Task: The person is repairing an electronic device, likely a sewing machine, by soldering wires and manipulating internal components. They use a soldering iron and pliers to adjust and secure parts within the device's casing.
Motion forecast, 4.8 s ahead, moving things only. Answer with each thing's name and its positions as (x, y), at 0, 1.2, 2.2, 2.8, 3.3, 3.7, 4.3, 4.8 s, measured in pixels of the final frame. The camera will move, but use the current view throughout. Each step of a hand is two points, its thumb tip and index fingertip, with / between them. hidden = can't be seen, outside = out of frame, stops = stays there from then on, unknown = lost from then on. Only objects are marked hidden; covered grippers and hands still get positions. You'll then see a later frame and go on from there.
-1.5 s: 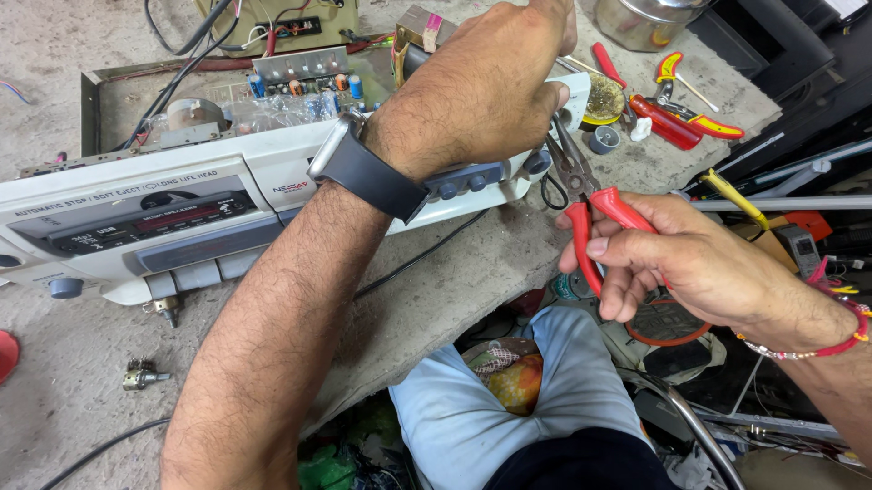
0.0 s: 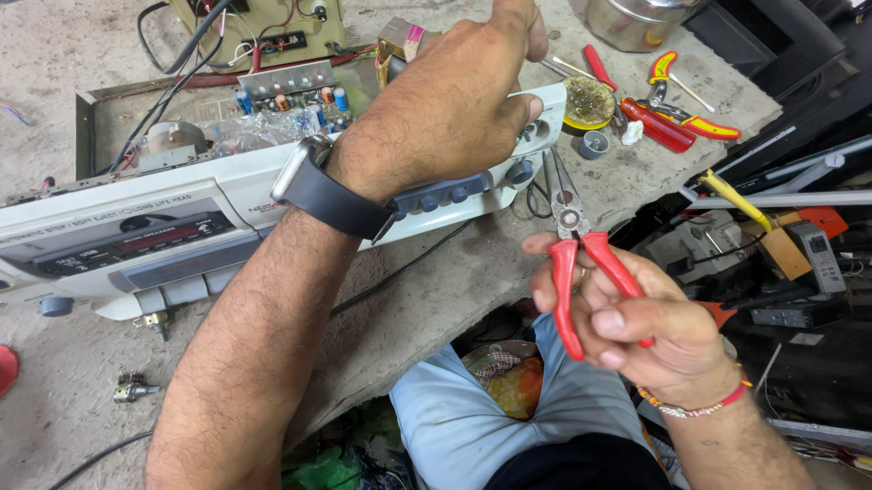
red-handled long-nose pliers: (576, 240) (574, 205) (570, 231) (584, 207) (583, 202) (577, 207) (564, 232) (611, 225)
left hand: (533, 105)/(530, 30) (538, 97)/(521, 28) (536, 99)/(530, 26) (536, 101)/(521, 51) (536, 102)/(524, 41) (539, 105)/(522, 71) (533, 100)/(528, 38) (533, 98)/(523, 27)
right hand: (608, 325)/(530, 242) (591, 266)/(568, 256) (593, 299)/(547, 266) (597, 272)/(579, 250) (602, 266)/(589, 246) (594, 258)/(574, 251) (616, 291)/(533, 236) (668, 316)/(582, 241)

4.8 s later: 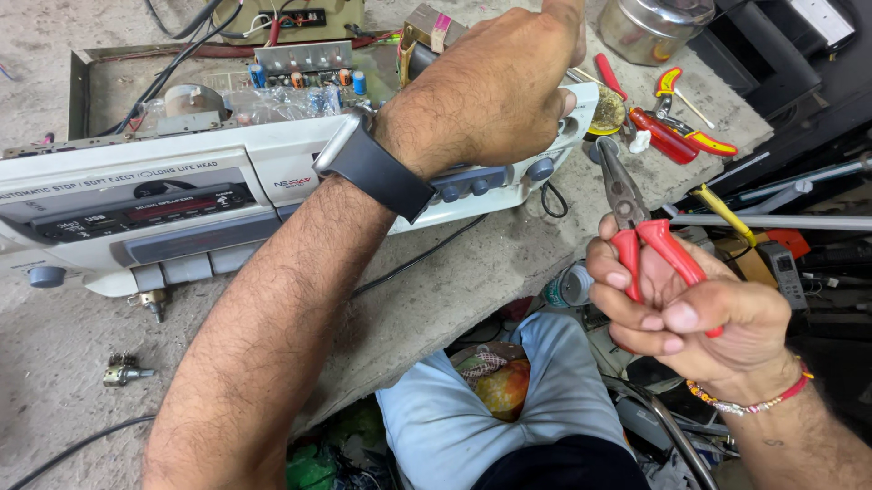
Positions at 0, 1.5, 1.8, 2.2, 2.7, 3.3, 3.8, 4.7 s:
red-handled long-nose pliers: (635, 229) (611, 212) (610, 212) (612, 211) (608, 212) (594, 210) (605, 238) (613, 205)
left hand: (565, 98)/(563, 26) (558, 97)/(575, 41) (555, 100)/(569, 61) (553, 99)/(572, 60) (557, 99)/(573, 55) (562, 101)/(578, 29) (563, 99)/(574, 34) (562, 95)/(578, 45)
right hand: (689, 321)/(602, 243) (631, 274)/(608, 266) (634, 275)/(610, 269) (622, 267)/(612, 269) (601, 261)/(603, 268) (667, 238)/(568, 221) (614, 305)/(580, 260) (614, 261)/(619, 256)

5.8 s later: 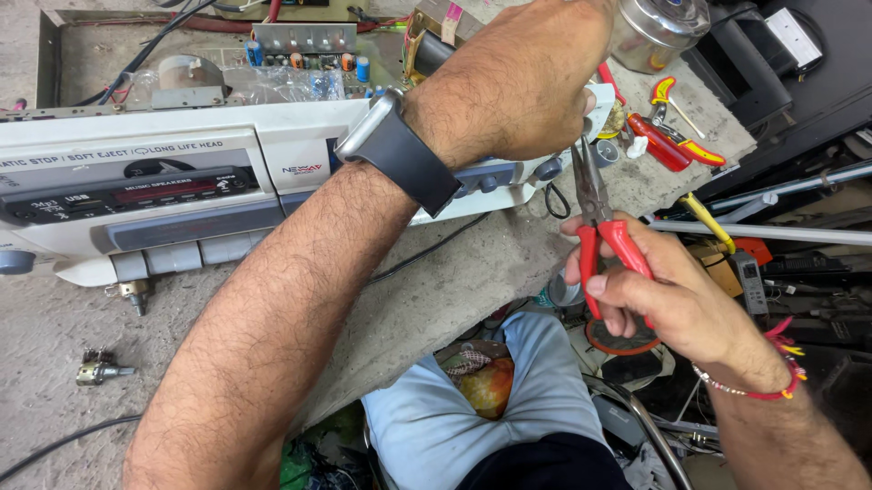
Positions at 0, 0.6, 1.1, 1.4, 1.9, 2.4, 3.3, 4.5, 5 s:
red-handled long-nose pliers: (598, 225) (610, 206) (614, 203) (615, 200) (594, 204) (598, 224) (613, 199) (593, 218) (607, 217)
right hand: (598, 283)/(570, 248) (605, 261)/(613, 257) (602, 255)/(622, 255) (604, 253)/(625, 253) (655, 242)/(579, 214) (608, 290)/(567, 236) (608, 252)/(625, 256) (661, 287)/(555, 225) (615, 281)/(582, 238)

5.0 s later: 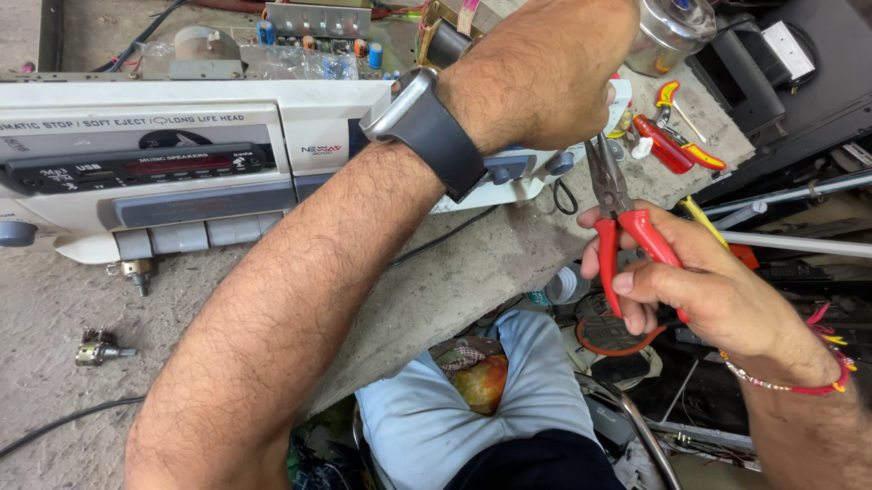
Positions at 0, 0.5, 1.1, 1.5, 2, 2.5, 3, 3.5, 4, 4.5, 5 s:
red-handled long-nose pliers: (617, 218) (615, 205) (613, 202) (604, 201) (607, 224) (609, 206) (627, 199) (621, 201) (609, 203) (607, 219) (606, 208)
left hand: (582, 88)/(590, 59) (587, 86)/(592, 61) (585, 90)/(591, 62) (585, 88)/(587, 69) (579, 88)/(594, 43) (580, 89)/(595, 31) (583, 90)/(609, 33) (584, 93)/(621, 2) (583, 86)/(598, 51) (584, 87)/(588, 50) (577, 88)/(590, 62)
right hand: (625, 282)/(591, 239) (625, 267)/(601, 250) (611, 254)/(596, 238) (661, 247)/(591, 215) (618, 289)/(572, 226) (619, 267)/(593, 251) (638, 260)/(626, 249) (614, 254)/(620, 250) (674, 252)/(589, 205) (614, 279)/(575, 240) (609, 265)/(584, 246)

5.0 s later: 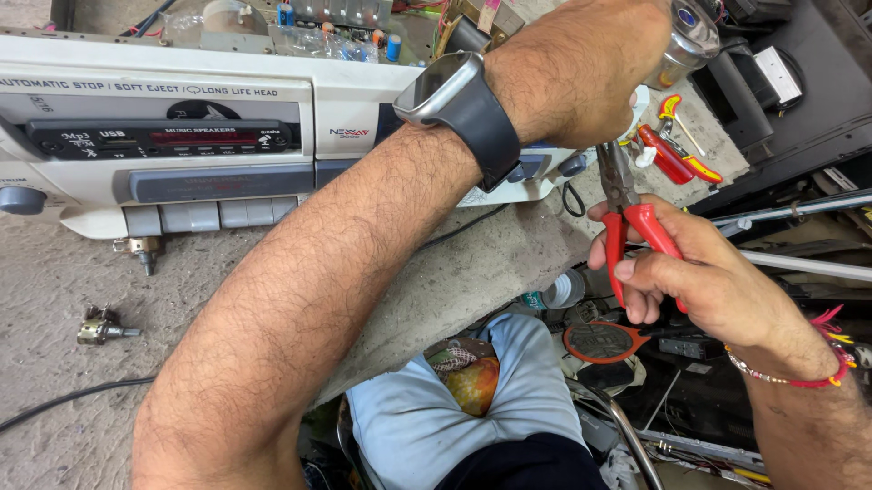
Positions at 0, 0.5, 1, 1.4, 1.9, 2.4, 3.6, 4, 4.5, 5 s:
left hand: (603, 93)/(618, 68) (602, 91)/(621, 69) (602, 92)/(619, 68) (607, 91)/(626, 46) (608, 91)/(622, 36) (611, 95)/(625, 51) (609, 96)/(621, 77) (612, 96)/(631, 56) (605, 89)/(622, 32) (608, 100)/(634, 6)
right hand: (624, 267)/(598, 248) (626, 257)/(613, 247) (646, 253)/(585, 222) (695, 269)/(612, 218) (625, 279)/(590, 227) (633, 266)/(602, 243) (638, 253)/(622, 249) (662, 243)/(594, 215) (665, 289)/(582, 226) (620, 265)/(586, 229)

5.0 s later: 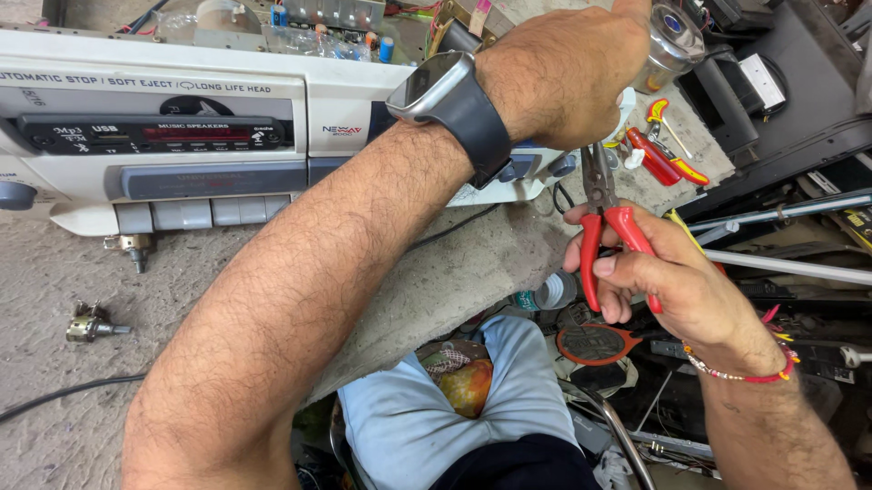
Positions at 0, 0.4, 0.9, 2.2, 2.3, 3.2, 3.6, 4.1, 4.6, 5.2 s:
red-handled long-nose pliers: (605, 212) (620, 203) (610, 202) (611, 208) (614, 206) (615, 212) (598, 251) (603, 224) (603, 213) (612, 205)
left hand: (593, 104)/(617, 13) (594, 91)/(617, 56) (592, 96)/(603, 65) (592, 100)/(599, 75) (590, 98)/(601, 70) (582, 100)/(610, 49) (586, 97)/(619, 1) (586, 94)/(604, 34) (589, 97)/(611, 44) (596, 102)/(597, 73)
right hand: (606, 266)/(573, 230) (624, 253)/(606, 254) (655, 232)/(579, 210) (608, 260)/(592, 254) (617, 259)/(598, 256) (652, 249)/(586, 222) (590, 324)/(556, 252) (627, 300)/(574, 248) (615, 267)/(575, 238) (629, 257)/(583, 244)

